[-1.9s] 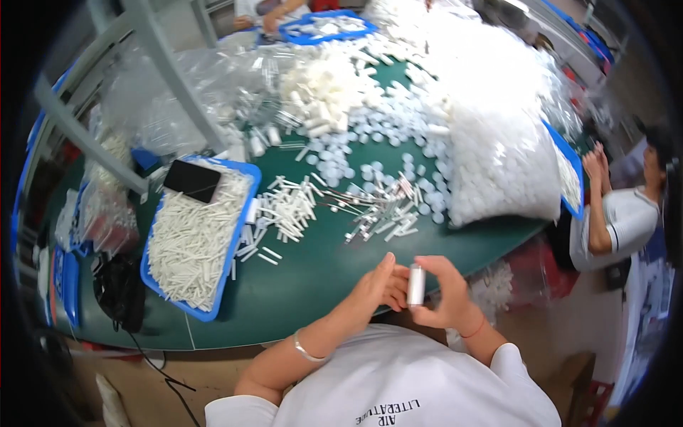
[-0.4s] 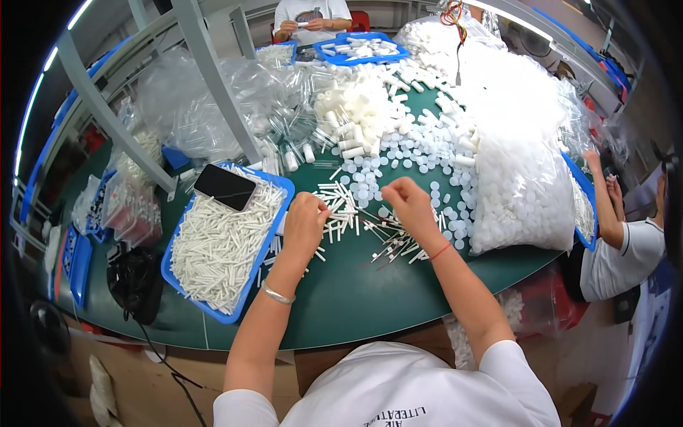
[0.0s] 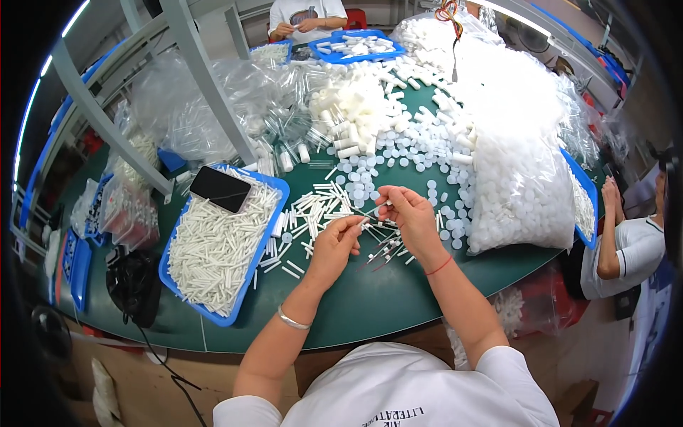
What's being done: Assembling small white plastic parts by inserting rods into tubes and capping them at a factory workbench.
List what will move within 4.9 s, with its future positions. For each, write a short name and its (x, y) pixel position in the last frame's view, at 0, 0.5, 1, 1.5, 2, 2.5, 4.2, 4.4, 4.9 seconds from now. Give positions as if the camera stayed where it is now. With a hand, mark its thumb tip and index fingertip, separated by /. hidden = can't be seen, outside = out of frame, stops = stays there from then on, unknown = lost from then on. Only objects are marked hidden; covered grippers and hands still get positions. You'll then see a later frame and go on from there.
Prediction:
thin metal rod with wires: (378, 207) (375, 214) (361, 214) (393, 201) (387, 200) (379, 205) hidden hidden hidden
thin white sleeve: (361, 221) (361, 225) (361, 223) (384, 209) (398, 204) (395, 208) (410, 184) (403, 186) (396, 186)
round translucent cap: hidden hidden hidden (353, 193) (360, 195) (355, 199) (398, 202) (392, 203) (390, 205)
clear plastic tube: hidden hidden hidden hidden hidden hidden (338, 117) (333, 117) (339, 132)
left hand: (359, 228)/(364, 219) (358, 228)/(361, 224) (357, 228)/(361, 226) (358, 198)/(354, 191) (353, 193)/(360, 188) (347, 200)/(355, 193) (357, 140)/(344, 138) (358, 139)/(346, 139) (363, 148)/(354, 144)
right hand: (395, 190)/(381, 190) (389, 198)/(376, 196) (367, 221)/(364, 218) (395, 194)/(394, 198) (385, 202)/(383, 201) (382, 209)/(382, 204) (404, 187)/(400, 194) (397, 192)/(394, 198) (391, 194)/(389, 197)

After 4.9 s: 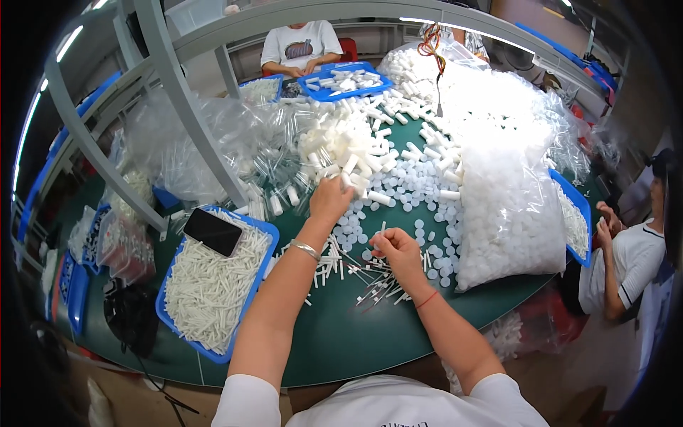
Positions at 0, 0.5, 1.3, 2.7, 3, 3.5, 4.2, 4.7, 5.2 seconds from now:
thin white sleeve: (382, 228) (385, 225) (355, 265) hidden hidden hidden hidden hidden hidden
white cylinder in clear tube: hidden (351, 208) (343, 272) (342, 289) (342, 288) (342, 287) (343, 285) (383, 325) hidden
left hand: (349, 189)/(341, 184) (356, 209)/(355, 206) (341, 267)/(346, 262) (357, 289)/(346, 285) (350, 280)/(352, 293) (352, 275)/(363, 295) (335, 262)/(353, 281) (379, 293)/(397, 316) (298, 312)/(306, 297)
right hand: (377, 236)/(376, 239) (380, 236)/(378, 235) (358, 268)/(359, 261) (357, 294)/(346, 280) (353, 295)/(345, 276) (352, 289)/(333, 278) (351, 273)/(336, 256) (386, 342)/(383, 302) (464, 387)/(474, 371)

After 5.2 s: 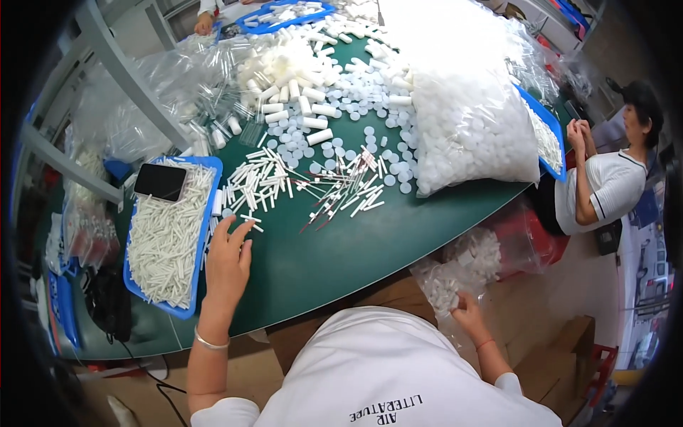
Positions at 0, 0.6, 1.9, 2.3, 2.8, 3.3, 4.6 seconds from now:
thin white sleeve: hidden hidden (273, 198) (275, 201) (282, 205) (289, 210) (339, 150)
thin metal rod with wires: hidden hidden hidden (297, 197) (287, 186) (294, 204) (317, 158)
left hand: (252, 243)/(255, 224) (268, 199)/(265, 196) (273, 202)/(277, 196) (274, 204)/(278, 198) (287, 212)/(287, 206) (288, 215)/(288, 211) (301, 179)/(311, 169)
right hand: (449, 310)/(456, 293) (372, 209)/(376, 205) (307, 175)/(305, 174) (293, 183)/(292, 177) (295, 211)/(288, 200) (300, 209)/(288, 201) (325, 159)/(325, 152)

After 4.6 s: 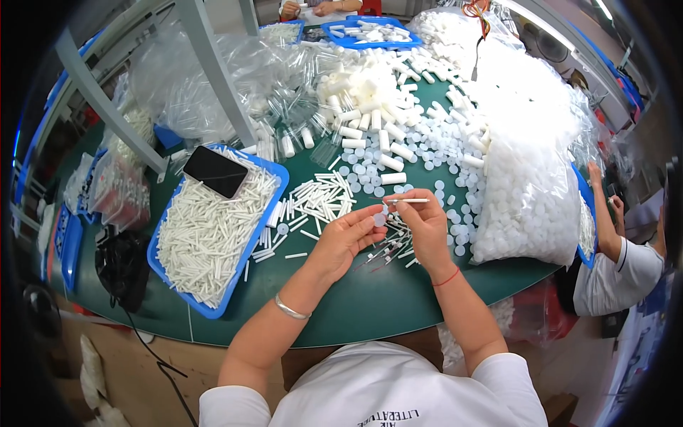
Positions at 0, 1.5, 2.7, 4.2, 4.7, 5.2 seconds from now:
thin white sleeve: (414, 201) (400, 217) hidden (381, 225) (380, 219) hidden
thin metal rod with wires: (392, 202) (378, 213) (393, 206) hidden hidden hidden
round translucent cap: (379, 219) (360, 209) (389, 204) hidden hidden hidden
left hand: (371, 218)/(380, 208) (351, 207)/(359, 198) (382, 197)/(381, 191) (362, 223)/(372, 222) (357, 223)/(355, 209) (367, 228)/(360, 211)
right hand: (399, 206)/(401, 199) (392, 213)/(387, 214) (398, 207)/(396, 207) (383, 228)/(385, 220) (390, 221)/(389, 214) (378, 242)/(371, 216)

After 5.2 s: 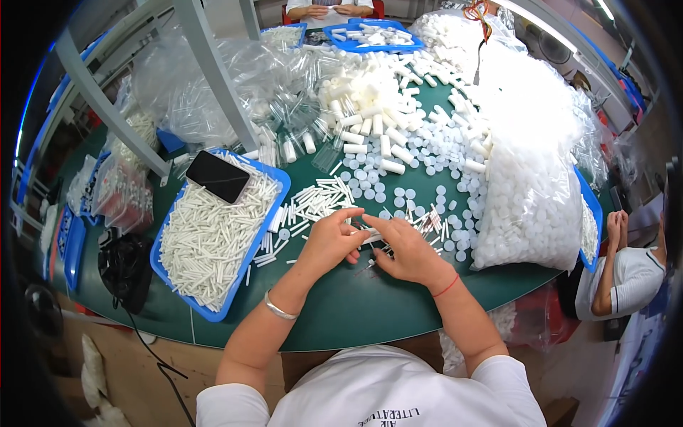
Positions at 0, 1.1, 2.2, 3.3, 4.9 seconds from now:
white cylinder in clear tube: (370, 235) (384, 224) hidden (376, 278) hidden
left hand: (368, 234)/(362, 216) (369, 228)/(366, 217) (368, 229)/(378, 249) (370, 243)/(391, 261) (338, 249)/(341, 236)
right hand: (379, 247)/(372, 222) (386, 233)/(384, 214) (376, 245)/(355, 230) (377, 299)/(379, 252) (373, 229)/(374, 227)

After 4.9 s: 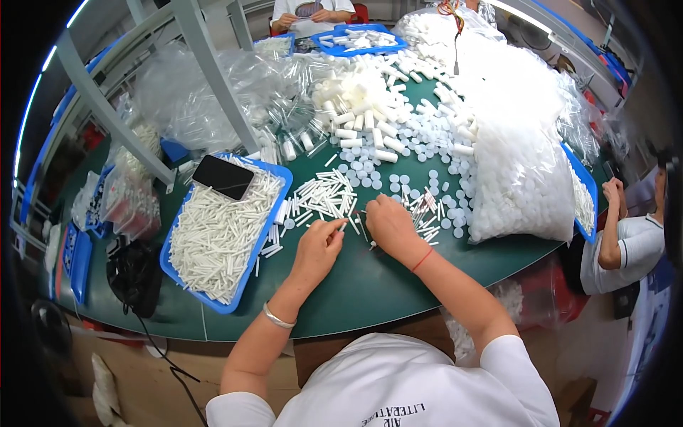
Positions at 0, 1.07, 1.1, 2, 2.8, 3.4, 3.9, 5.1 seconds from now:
thin white sleeve: (341, 227) (350, 231) (350, 230) hidden (396, 207) (394, 209) (401, 208) hidden
thin metal rod with wires: (365, 232) (353, 225) (352, 224) hidden (381, 208) (380, 208) (383, 206) (398, 186)
round translucent cap: hidden hidden hidden hidden (367, 195) (365, 196) (370, 201) (397, 187)
left hand: (341, 236)/(342, 223) (351, 235)/(353, 232) (351, 235)/(352, 232) (374, 191)/(375, 180) (362, 195)/(369, 189) (359, 196)/(365, 190) (364, 204)/(367, 199) (386, 163)/(385, 151)
right hand: (372, 216)/(373, 213) (363, 222)/(357, 218) (362, 223)/(356, 219) (406, 183)/(400, 185) (391, 194)/(385, 195) (385, 202)/(382, 201) (386, 207)/(387, 205) (404, 186)/(402, 188)

